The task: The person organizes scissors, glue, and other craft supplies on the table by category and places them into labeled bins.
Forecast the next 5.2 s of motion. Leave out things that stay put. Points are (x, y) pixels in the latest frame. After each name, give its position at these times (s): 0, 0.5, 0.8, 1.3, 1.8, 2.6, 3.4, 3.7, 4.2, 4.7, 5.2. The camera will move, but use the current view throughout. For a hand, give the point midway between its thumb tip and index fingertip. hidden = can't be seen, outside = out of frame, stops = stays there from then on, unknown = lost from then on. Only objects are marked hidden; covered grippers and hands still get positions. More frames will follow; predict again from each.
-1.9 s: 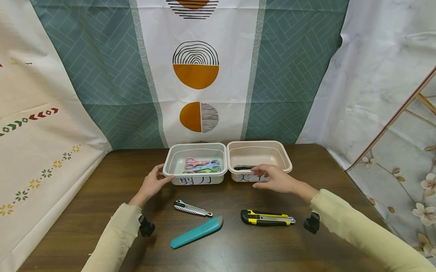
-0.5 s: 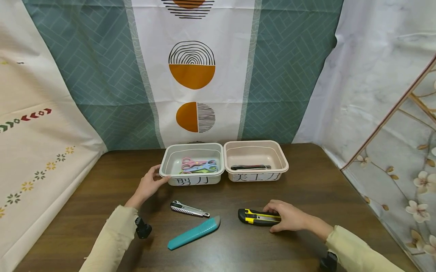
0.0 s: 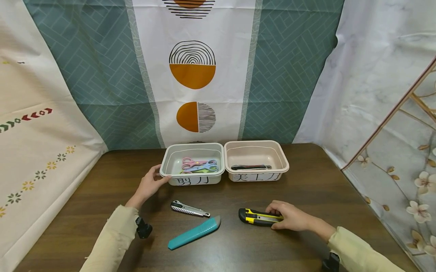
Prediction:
yellow and black utility knife: (264, 218) (264, 219) (264, 217) (262, 208) (261, 197) (256, 186) (255, 169) (255, 163) (257, 156) (256, 156) (251, 161)
right hand: (267, 222) (266, 222) (266, 219) (265, 209) (264, 197) (259, 187) (259, 169) (258, 162) (259, 155) (258, 155) (252, 160)

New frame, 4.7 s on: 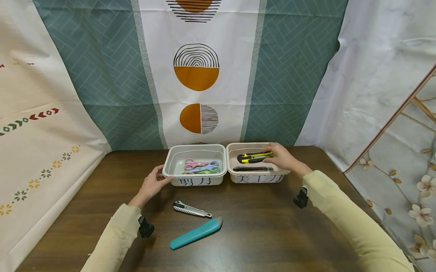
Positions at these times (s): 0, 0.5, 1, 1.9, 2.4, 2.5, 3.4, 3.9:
yellow and black utility knife: (258, 157) (253, 162) (253, 164) (253, 171) stops
right hand: (260, 157) (254, 162) (253, 162) (251, 158) (243, 167) (241, 170) (216, 205) (208, 218)

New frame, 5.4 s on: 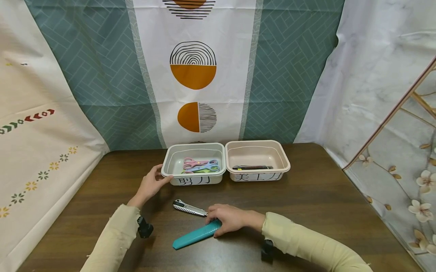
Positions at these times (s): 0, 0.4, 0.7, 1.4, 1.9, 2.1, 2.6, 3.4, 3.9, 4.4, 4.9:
teal utility knife: (199, 234) (202, 231) (206, 227) (216, 217) (221, 207) (224, 200) (234, 184) (236, 174) (237, 169) (246, 163) (254, 157)
right hand: (207, 233) (210, 229) (214, 226) (222, 214) (228, 205) (231, 200) (240, 184) (243, 173) (245, 169) (253, 163) (260, 157)

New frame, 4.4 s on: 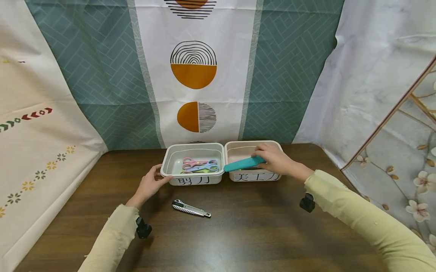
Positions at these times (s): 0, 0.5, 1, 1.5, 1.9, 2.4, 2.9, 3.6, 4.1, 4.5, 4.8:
teal utility knife: (247, 162) (254, 157) (257, 155) (253, 158) stops
right hand: (253, 162) (259, 157) (262, 156) (257, 158) (255, 160) (254, 156) (251, 160) (234, 174) (216, 190) (205, 198) (201, 205)

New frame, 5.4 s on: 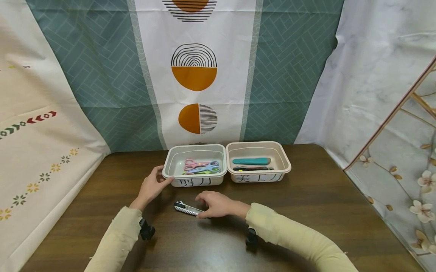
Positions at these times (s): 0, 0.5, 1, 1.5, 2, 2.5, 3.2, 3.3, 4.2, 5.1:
silver and black utility knife: (193, 210) (193, 210) (193, 211) (198, 211) (206, 207) (213, 200) (226, 186) (230, 183) (249, 164) (254, 157)
right hand: (194, 210) (193, 216) (194, 215) (201, 214) (210, 208) (217, 201) (230, 188) (233, 185) (255, 165) (257, 158)

